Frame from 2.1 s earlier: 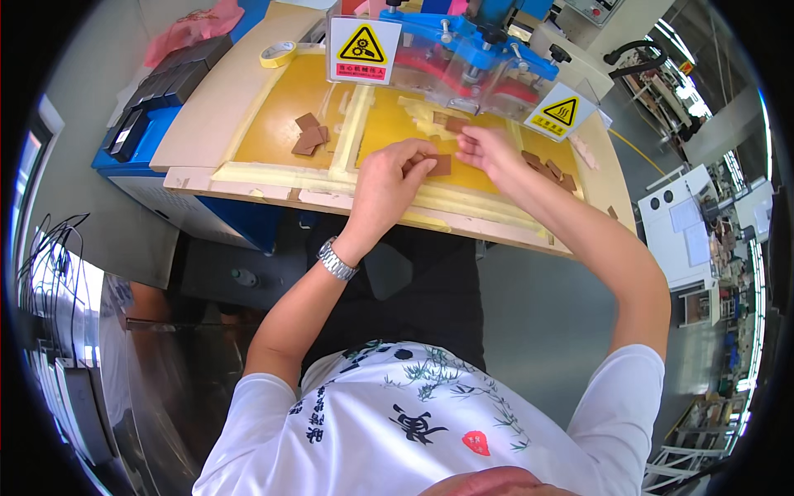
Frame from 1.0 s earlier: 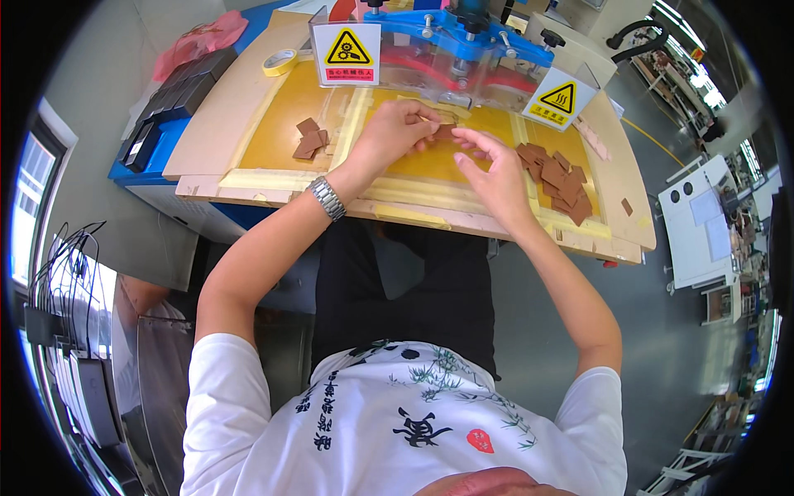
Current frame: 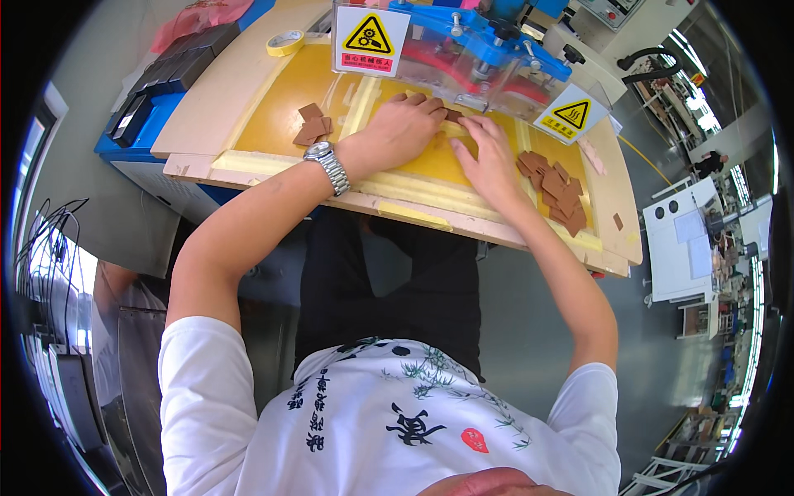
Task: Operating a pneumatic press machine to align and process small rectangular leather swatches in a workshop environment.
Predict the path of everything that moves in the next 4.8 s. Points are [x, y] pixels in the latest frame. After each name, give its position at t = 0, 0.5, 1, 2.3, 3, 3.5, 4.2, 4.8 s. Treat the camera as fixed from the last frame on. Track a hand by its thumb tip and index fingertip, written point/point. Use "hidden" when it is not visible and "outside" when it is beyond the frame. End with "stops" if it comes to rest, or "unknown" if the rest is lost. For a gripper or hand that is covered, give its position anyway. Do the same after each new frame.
brown leather swatch: [314, 126] [314, 126] [314, 126] [314, 126] [323, 128] [406, 144] [394, 140] [395, 142]
left hand: [434, 130]/[443, 111] [432, 130]/[444, 115] [430, 124]/[441, 105] [415, 130]/[421, 115] [321, 117]/[321, 110] [399, 136]/[399, 142] [388, 136]/[391, 131] [389, 138]/[390, 131]
right hand: [454, 142]/[464, 120] [455, 143]/[457, 122] [456, 142]/[458, 115] [468, 146]/[464, 129] [448, 185]/[445, 177] [446, 180]/[455, 151] stops

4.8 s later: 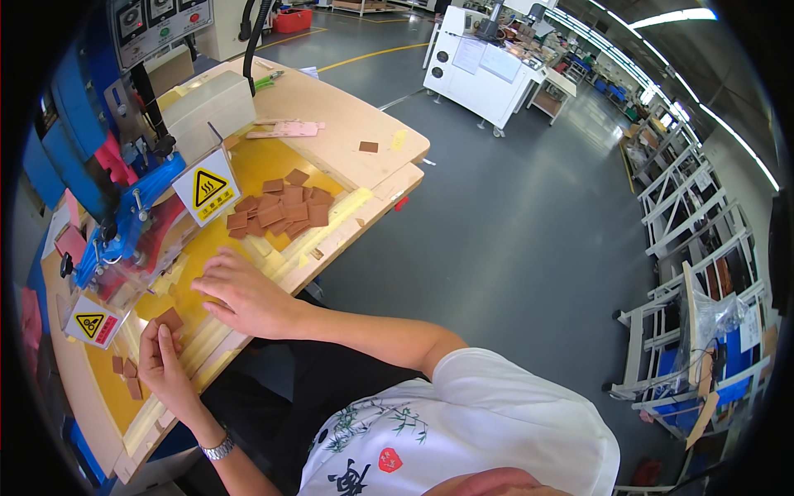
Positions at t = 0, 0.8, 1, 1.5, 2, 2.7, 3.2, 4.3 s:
right hand: [209, 309]/[198, 284] [213, 301]/[201, 276] [214, 304]/[200, 279] [214, 300]/[202, 277] stops

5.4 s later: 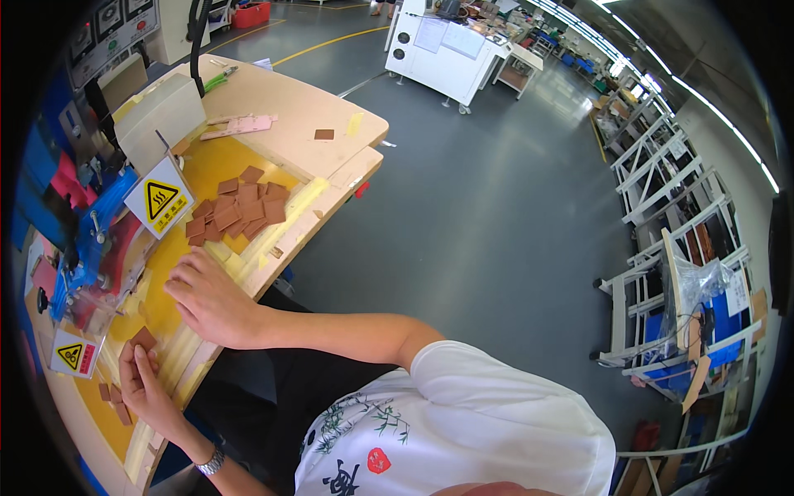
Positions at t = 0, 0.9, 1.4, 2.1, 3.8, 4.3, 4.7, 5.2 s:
left hand: [136, 349]/[133, 338] [151, 346]/[142, 336] [146, 344]/[136, 330] [156, 346]/[148, 336] [153, 339]/[150, 331] [154, 339]/[152, 331] [149, 354]/[148, 345] [151, 338]/[150, 327]

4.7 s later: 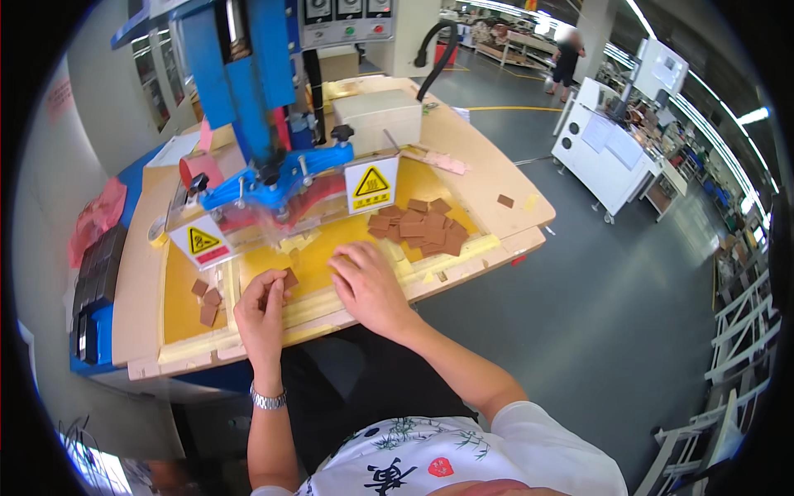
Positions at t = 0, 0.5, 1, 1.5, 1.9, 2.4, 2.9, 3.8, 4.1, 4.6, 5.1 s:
brown leather swatch: [305, 229] [305, 229] [305, 229] [305, 229] [305, 229] [305, 229] [305, 229] [305, 229] [305, 229] [313, 217] [394, 217]
brown leather swatch: [285, 279] [302, 270] [300, 267] [297, 259] [296, 258] [301, 258] [289, 266] [291, 270] [307, 260] stops
left hand: [283, 279]/[286, 272] [298, 269]/[301, 261] [297, 269]/[297, 257] [295, 269]/[289, 250] [293, 268]/[288, 248] [303, 272]/[292, 250] [290, 278]/[282, 254] [292, 280]/[284, 258] [308, 274]/[297, 253] stops
right hand: [341, 275]/[339, 261] [356, 265]/[353, 252] [356, 266]/[352, 252] [356, 267]/[353, 251] [356, 265]/[354, 250] [359, 266]/[355, 250] [345, 273]/[345, 256] [342, 273]/[341, 258] [358, 253]/[353, 240] [326, 210]/[324, 214] [418, 211]/[415, 207]

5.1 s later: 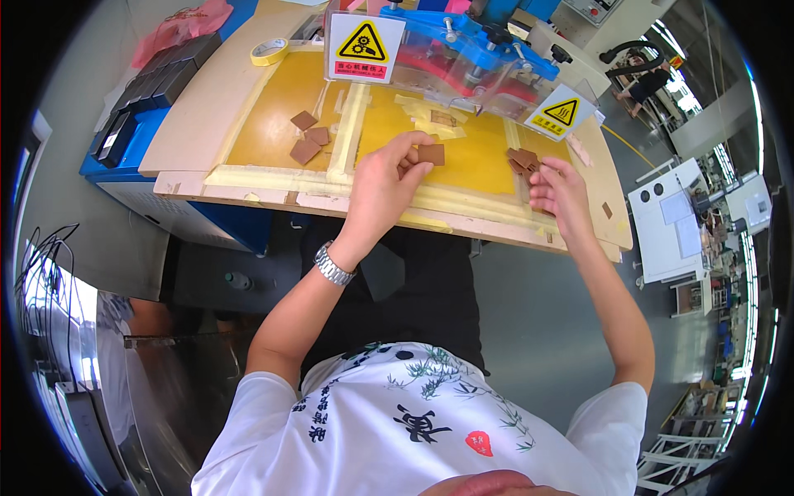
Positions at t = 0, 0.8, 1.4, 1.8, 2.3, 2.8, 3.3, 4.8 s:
brown leather swatch: [431, 154] [439, 141] [439, 117] [441, 118] [437, 118] [441, 116] [435, 117] hidden
brown leather swatch: [318, 136] [318, 136] [318, 136] [318, 136] [318, 136] [318, 136] [318, 136] [424, 167]
left hand: [427, 167]/[429, 142] [430, 142]/[433, 130] [411, 130]/[428, 114] [420, 133]/[430, 114] [424, 136]/[438, 114] [420, 132]/[429, 113] [408, 130]/[421, 114] [419, 166]/[420, 164]
right hand: [537, 166]/[533, 160] [451, 169]/[447, 146] [441, 134]/[441, 118] [454, 142]/[454, 123] [454, 142]/[449, 126] [452, 142]/[450, 118] [449, 147]/[446, 124] [438, 173]/[437, 175]

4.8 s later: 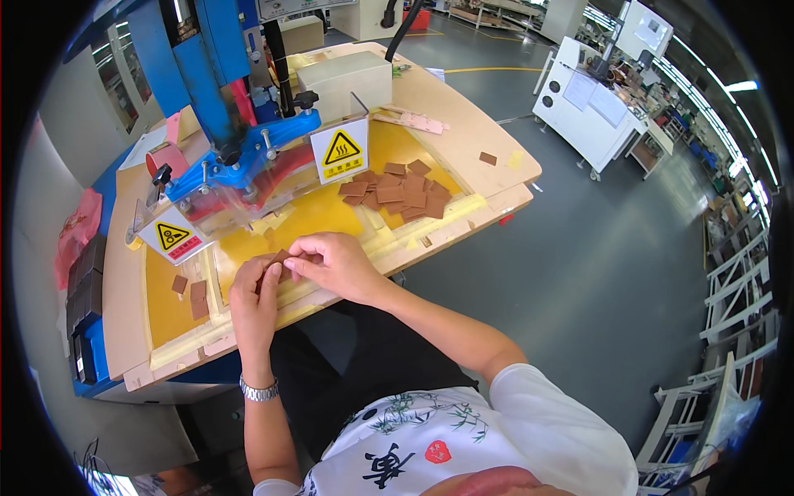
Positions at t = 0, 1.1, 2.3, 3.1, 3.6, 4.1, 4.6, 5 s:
brown leather swatch: [283, 262] [292, 248] [295, 252] stops
left hand: [274, 267]/[275, 263] [292, 279]/[285, 241] stops
right hand: [290, 263]/[293, 263] [301, 256]/[307, 246] stops

